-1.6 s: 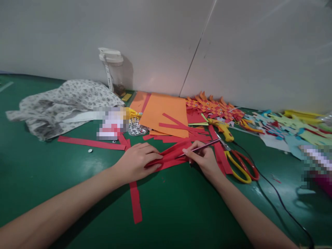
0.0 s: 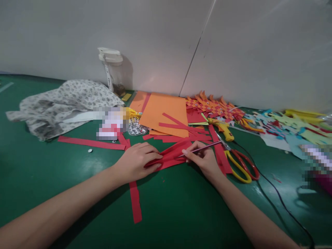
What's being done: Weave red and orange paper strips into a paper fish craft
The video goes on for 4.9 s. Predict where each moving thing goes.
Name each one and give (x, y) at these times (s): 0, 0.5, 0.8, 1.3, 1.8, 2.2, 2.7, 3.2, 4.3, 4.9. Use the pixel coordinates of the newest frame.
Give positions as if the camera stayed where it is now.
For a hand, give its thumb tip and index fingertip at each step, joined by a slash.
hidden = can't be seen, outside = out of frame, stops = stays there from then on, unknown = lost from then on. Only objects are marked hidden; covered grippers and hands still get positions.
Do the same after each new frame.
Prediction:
pink craft knife: (201, 149) (206, 148) (205, 147) (194, 151) (204, 146) (207, 144) (188, 153) (203, 147) (188, 154) (204, 145)
left hand: (160, 164)/(163, 159) (160, 164)/(163, 159) (159, 163)/(165, 155) (159, 165)/(166, 159) (160, 166)/(165, 159) (159, 166)/(164, 159) (159, 167)/(164, 159) (159, 166)/(164, 159) (159, 171)/(166, 160) (161, 171)/(166, 160)
right hand: (182, 152)/(189, 154) (187, 149)/(193, 153) (187, 149)/(194, 153) (175, 153)/(182, 157) (187, 149)/(194, 152) (191, 146)/(198, 151) (171, 156)/(177, 160) (185, 150)/(191, 154) (171, 158)/(179, 162) (187, 147)/(194, 151)

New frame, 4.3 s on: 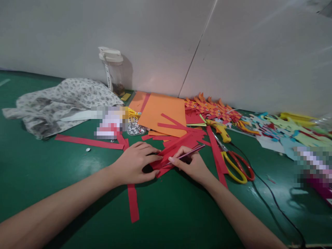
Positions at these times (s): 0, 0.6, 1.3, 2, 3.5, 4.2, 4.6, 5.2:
pink craft knife: (186, 155) (202, 146) (193, 151) (202, 146) (197, 149) (188, 154) (191, 153) (197, 151)
left hand: (157, 171)/(164, 160) (159, 171)/(164, 161) (158, 171)/(164, 161) (159, 171)/(164, 160) (158, 177)/(159, 175) stops
right hand: (169, 158)/(177, 162) (185, 148)/(192, 152) (177, 154)/(184, 157) (186, 148)/(193, 151) (181, 151)/(188, 155) (172, 156)/(179, 160) (173, 156)/(180, 160) (178, 153)/(185, 157)

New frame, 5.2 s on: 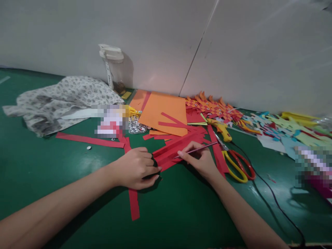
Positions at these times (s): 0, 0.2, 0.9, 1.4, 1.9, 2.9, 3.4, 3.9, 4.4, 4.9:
pink craft knife: (198, 149) (187, 155) (186, 155) (186, 155) (190, 154) (189, 154) (186, 156) (190, 152) stops
right hand: (179, 152)/(185, 156) (169, 158)/(175, 162) (168, 158)/(175, 162) (168, 158)/(174, 162) (171, 157)/(177, 161) (170, 157)/(176, 162) (168, 158)/(174, 163) (171, 155)/(178, 159) stops

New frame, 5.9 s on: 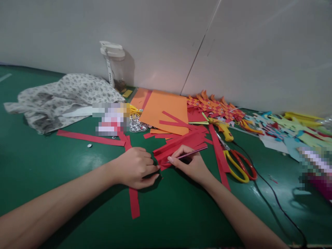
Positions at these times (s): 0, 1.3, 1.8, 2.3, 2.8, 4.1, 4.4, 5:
pink craft knife: (187, 154) (187, 154) (186, 155) (186, 154) (186, 154) (193, 150) (188, 154) (187, 153)
right hand: (169, 157)/(175, 161) (168, 157)/(174, 161) (168, 159)/(174, 162) (168, 158)/(174, 161) (167, 158)/(174, 161) (175, 152)/(181, 156) (169, 157)/(175, 161) (168, 156)/(174, 160)

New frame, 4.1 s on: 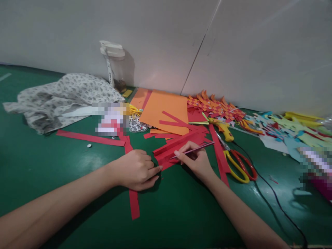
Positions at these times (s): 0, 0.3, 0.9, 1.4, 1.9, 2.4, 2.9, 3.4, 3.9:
pink craft knife: (193, 150) (188, 154) (187, 153) (188, 153) (192, 152) (207, 147) (204, 148) (210, 152) (204, 155)
folded red paper sheet: (177, 148) (178, 147) (177, 147) (177, 147) (177, 148) (176, 151) (177, 150) (180, 134) (173, 133)
left hand: (159, 176)/(162, 170) (158, 176)/(160, 170) (158, 175)/(159, 171) (158, 176)/(160, 170) (158, 176)/(160, 170) (157, 176)/(160, 170) (156, 159)/(144, 164) (158, 158)/(158, 152) (158, 160)/(168, 152)
right hand: (175, 153)/(182, 156) (169, 157)/(175, 161) (168, 157)/(175, 161) (169, 156)/(176, 159) (174, 154)/(180, 157) (192, 137)/(190, 136) (190, 147)/(192, 136) (193, 138)/(203, 135) (188, 141)/(196, 138)

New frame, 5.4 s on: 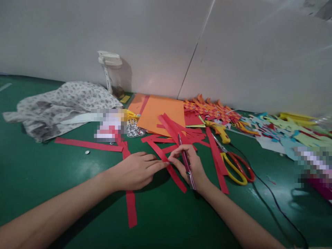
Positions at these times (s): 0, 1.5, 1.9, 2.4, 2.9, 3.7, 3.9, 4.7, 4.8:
pink craft knife: (187, 165) (184, 169) (184, 169) (186, 168) (192, 161) (199, 151) (208, 150) (200, 154) (202, 153)
folded red paper sheet: (177, 133) (177, 133) (177, 133) (177, 133) (177, 133) (178, 134) (175, 131) (167, 148) (168, 147)
red paper strip: (168, 165) (160, 157) (160, 157) (160, 156) (155, 143) (141, 136) stops
left hand: (153, 171)/(168, 165) (159, 165)/(154, 164) (160, 168)/(156, 165) (161, 169)/(152, 165) (157, 159)/(153, 159) (138, 136)/(139, 121) (139, 139)/(140, 122) (147, 144)/(151, 141) (147, 143)/(151, 140)
right hand: (171, 157)/(177, 154) (163, 169)/(174, 161) (165, 167)/(174, 160) (165, 165)/(176, 158) (174, 157)/(183, 151) (192, 141)/(198, 140) (196, 140)/(205, 138) (186, 148)/(197, 143) (188, 146)/(200, 142)

